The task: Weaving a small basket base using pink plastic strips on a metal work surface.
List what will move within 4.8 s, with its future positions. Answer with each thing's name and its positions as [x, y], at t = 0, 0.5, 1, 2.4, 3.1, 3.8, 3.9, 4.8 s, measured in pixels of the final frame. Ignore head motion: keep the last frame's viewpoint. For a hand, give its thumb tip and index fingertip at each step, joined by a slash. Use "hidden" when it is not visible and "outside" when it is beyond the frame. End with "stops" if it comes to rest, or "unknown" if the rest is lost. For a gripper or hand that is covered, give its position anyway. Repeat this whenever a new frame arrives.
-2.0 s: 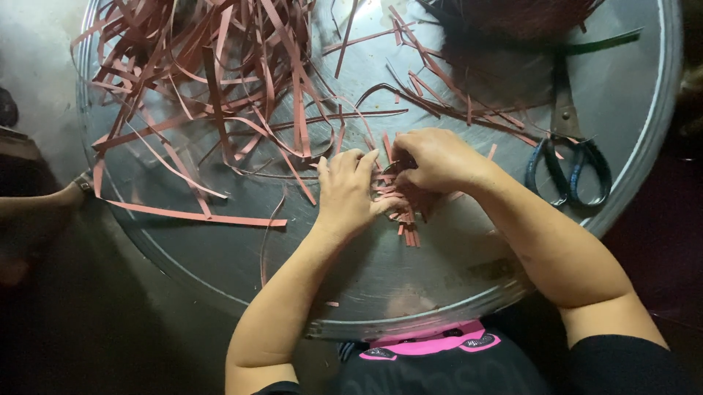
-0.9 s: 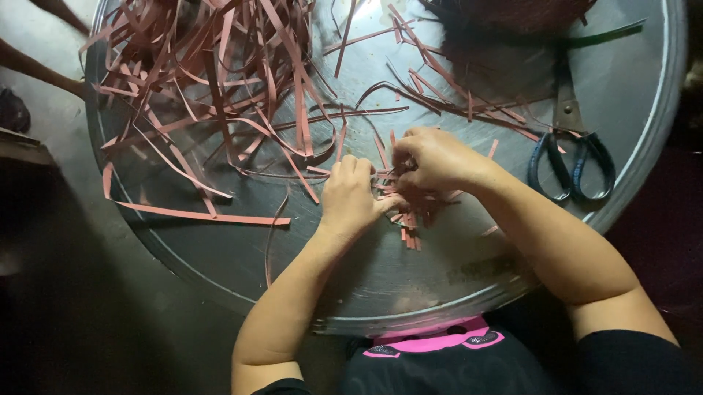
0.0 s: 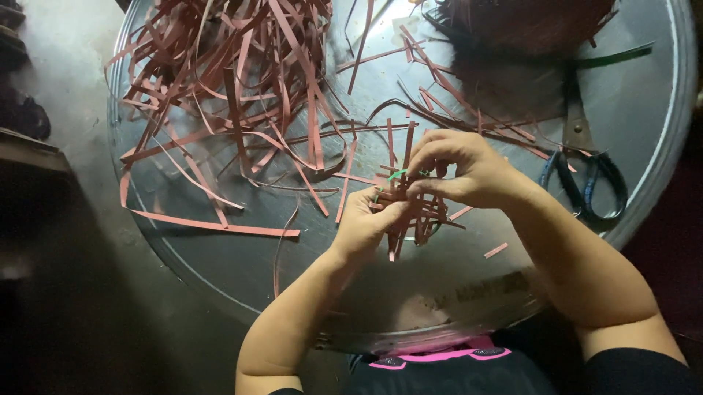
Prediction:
left hand: [424, 200]/[422, 194] [424, 203]/[420, 200] [415, 201]/[416, 192] [424, 213]/[429, 198] [415, 206]/[420, 193] [411, 205]/[415, 196] stops
right hand: [408, 190]/[406, 177] [424, 195]/[415, 176] [410, 185]/[408, 171] [418, 187]/[410, 172] [409, 193]/[409, 180] [414, 189]/[416, 183] [415, 190]/[416, 183] [419, 187]/[410, 187]

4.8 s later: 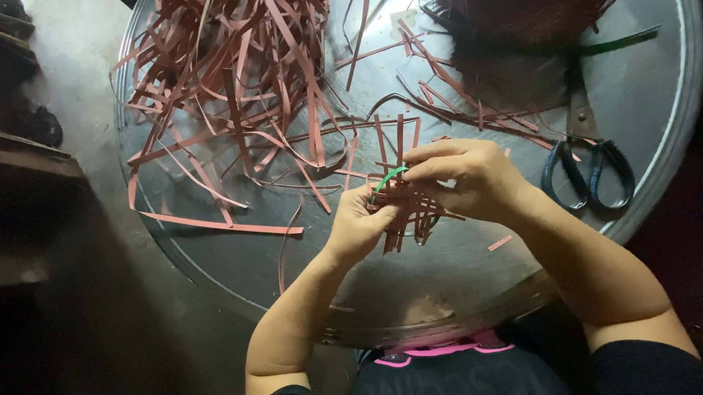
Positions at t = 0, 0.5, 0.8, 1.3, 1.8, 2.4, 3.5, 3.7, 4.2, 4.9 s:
small pink woven basket base with green ring: [408, 202] [408, 202] [408, 203] [407, 202] [404, 204] [411, 208] [406, 194] [402, 189] [399, 190] [401, 203]
left hand: [407, 201]/[412, 188] [408, 204]/[412, 191] [407, 204]/[410, 189] [403, 202]/[404, 185] [401, 205]/[401, 188] [403, 210]/[405, 194] [391, 201]/[403, 183] [389, 194]/[398, 173] [391, 189]/[397, 173] [393, 200]/[389, 185]
right hand: [416, 180]/[407, 181] [411, 179]/[408, 175] [405, 179]/[403, 175] [399, 179]/[400, 172] [403, 183]/[397, 178] [409, 179]/[403, 166] [417, 170]/[406, 131] [414, 163]/[404, 128] [417, 169]/[415, 139] [417, 172]/[403, 165]

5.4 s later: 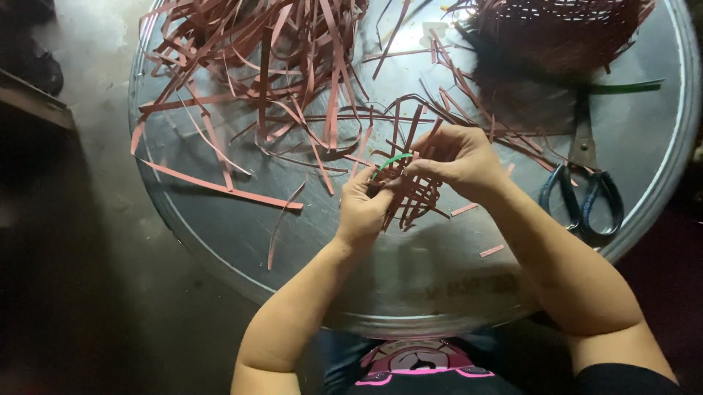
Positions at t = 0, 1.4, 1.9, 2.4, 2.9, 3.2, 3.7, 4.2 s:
small pink woven basket base with green ring: [409, 187] [416, 197] [414, 198] [404, 197] [399, 189] [398, 188] [413, 199] [408, 201]
left hand: [406, 179]/[407, 165] [408, 199]/[391, 164] [400, 199]/[388, 166] [406, 192]/[395, 182] [393, 191]/[388, 180] [394, 191]/[388, 189] [409, 199]/[410, 191] [404, 204]/[407, 186]
right hand: [406, 170]/[409, 150] [411, 166]/[434, 129] [408, 175]/[433, 133] [403, 179]/[415, 162] [420, 166]/[435, 156] [414, 173]/[416, 154] [431, 185]/[424, 182] [425, 183]/[423, 179]

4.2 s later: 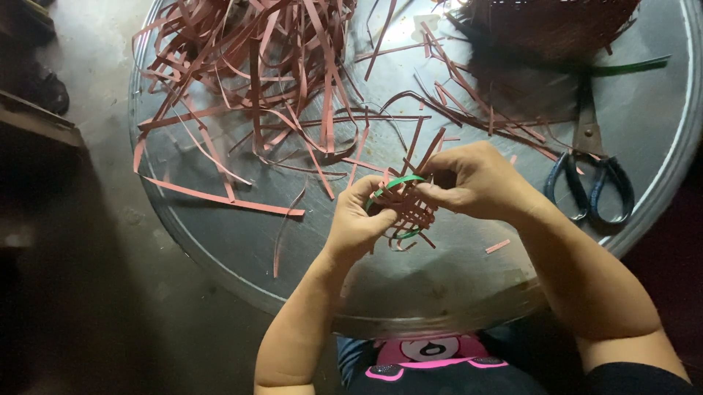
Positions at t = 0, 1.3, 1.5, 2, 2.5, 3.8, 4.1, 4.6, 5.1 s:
left hand: [401, 209]/[403, 191] [406, 206]/[399, 186] [398, 203]/[393, 184] [405, 204]/[396, 183] [403, 205]/[393, 181] [395, 206]/[393, 185] [393, 208]/[392, 185] [397, 203]/[393, 184] [394, 200]/[385, 178]
right hand: [420, 187]/[418, 183] [418, 188]/[408, 171] [412, 185]/[401, 159] [411, 179]/[400, 160] [411, 179]/[405, 162] [406, 186]/[394, 157] [411, 191]/[396, 158] [407, 181]/[394, 157] [409, 179]/[396, 175]

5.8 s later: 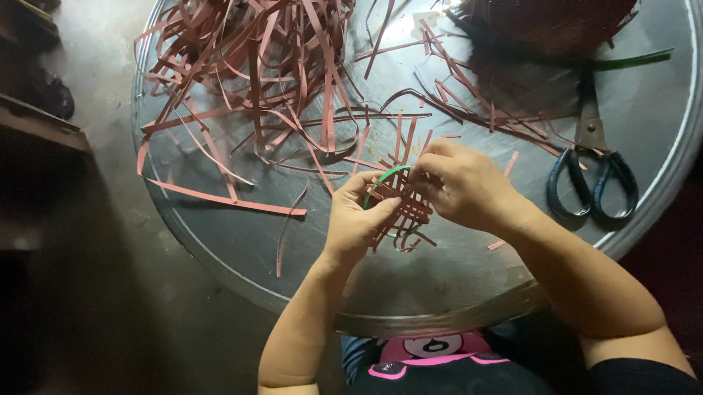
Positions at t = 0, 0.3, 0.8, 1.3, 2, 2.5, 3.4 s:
right hand: [412, 183]/[415, 181] [414, 184]/[418, 183] [416, 184]/[416, 183] [417, 187]/[417, 189] [418, 190]/[432, 195] [423, 191]/[419, 196] [408, 182]/[410, 170]

